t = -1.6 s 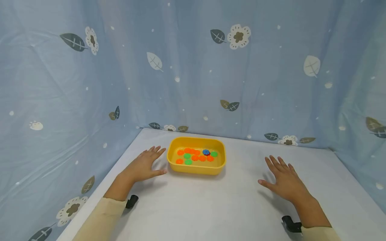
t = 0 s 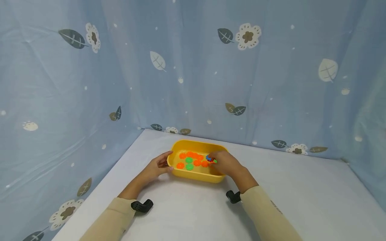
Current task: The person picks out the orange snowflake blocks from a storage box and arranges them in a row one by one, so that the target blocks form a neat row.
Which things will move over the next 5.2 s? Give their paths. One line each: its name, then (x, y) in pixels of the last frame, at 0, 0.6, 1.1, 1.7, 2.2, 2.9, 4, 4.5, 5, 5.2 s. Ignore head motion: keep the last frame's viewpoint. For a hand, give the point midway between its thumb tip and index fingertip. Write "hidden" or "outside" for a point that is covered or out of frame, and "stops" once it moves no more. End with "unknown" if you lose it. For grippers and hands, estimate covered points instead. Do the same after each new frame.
orange snowflake block: (212, 164) (210, 164) (209, 164) (207, 158) (215, 157) (236, 162) (246, 170) stops
right hand: (209, 163) (209, 163) (206, 164) (204, 162) (215, 156) (239, 164) (249, 172) (248, 172) (247, 170) (244, 163)

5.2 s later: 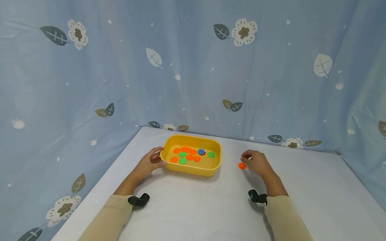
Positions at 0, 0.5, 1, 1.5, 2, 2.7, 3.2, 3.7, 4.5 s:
orange snowflake block: (197, 159) (197, 159) (197, 159) (197, 159) (196, 160) (195, 156) (200, 151) (216, 150) (239, 158)
right hand: (241, 159) (225, 149) (203, 149) (193, 159) (195, 163) (195, 160) (200, 153) (217, 151) (241, 160)

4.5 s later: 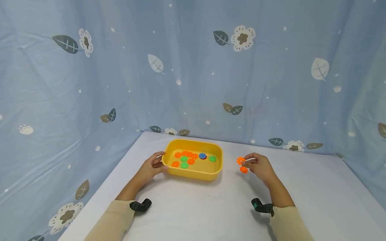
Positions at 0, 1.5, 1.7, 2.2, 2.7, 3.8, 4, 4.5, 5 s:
orange snowflake block: (241, 161) (254, 171) stops
right hand: (243, 162) (259, 174) (259, 175) (259, 171) (244, 160) (201, 147) (195, 150) (189, 161) (190, 165)

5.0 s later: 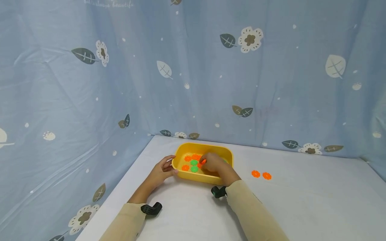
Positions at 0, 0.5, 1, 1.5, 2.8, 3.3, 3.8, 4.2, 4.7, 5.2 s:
orange snowflake block: (201, 165) (201, 165) (205, 159) (213, 155) (257, 166) (274, 173) (277, 177) stops
right hand: (200, 168) (201, 168) (203, 162) (212, 156) (259, 167) (277, 175) (281, 179) (281, 180) (273, 170) (240, 158)

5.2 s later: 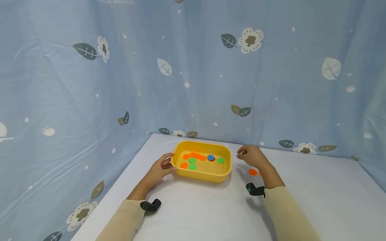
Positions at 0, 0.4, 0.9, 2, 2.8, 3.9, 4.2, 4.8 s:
orange snowflake block: (203, 158) (203, 158) (203, 158) (205, 163) (211, 154) (242, 154) (253, 159) (271, 167)
right hand: (238, 157) (215, 152) (202, 157) (204, 165) (211, 153) (244, 154) (255, 158) (273, 168)

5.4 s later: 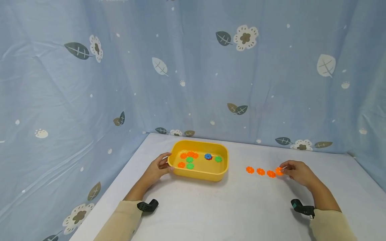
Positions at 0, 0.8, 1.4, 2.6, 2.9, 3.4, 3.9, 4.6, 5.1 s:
right hand: (283, 171) (286, 176) (285, 176) (243, 154) (229, 153) (211, 155) (193, 160) (180, 162) (181, 167)

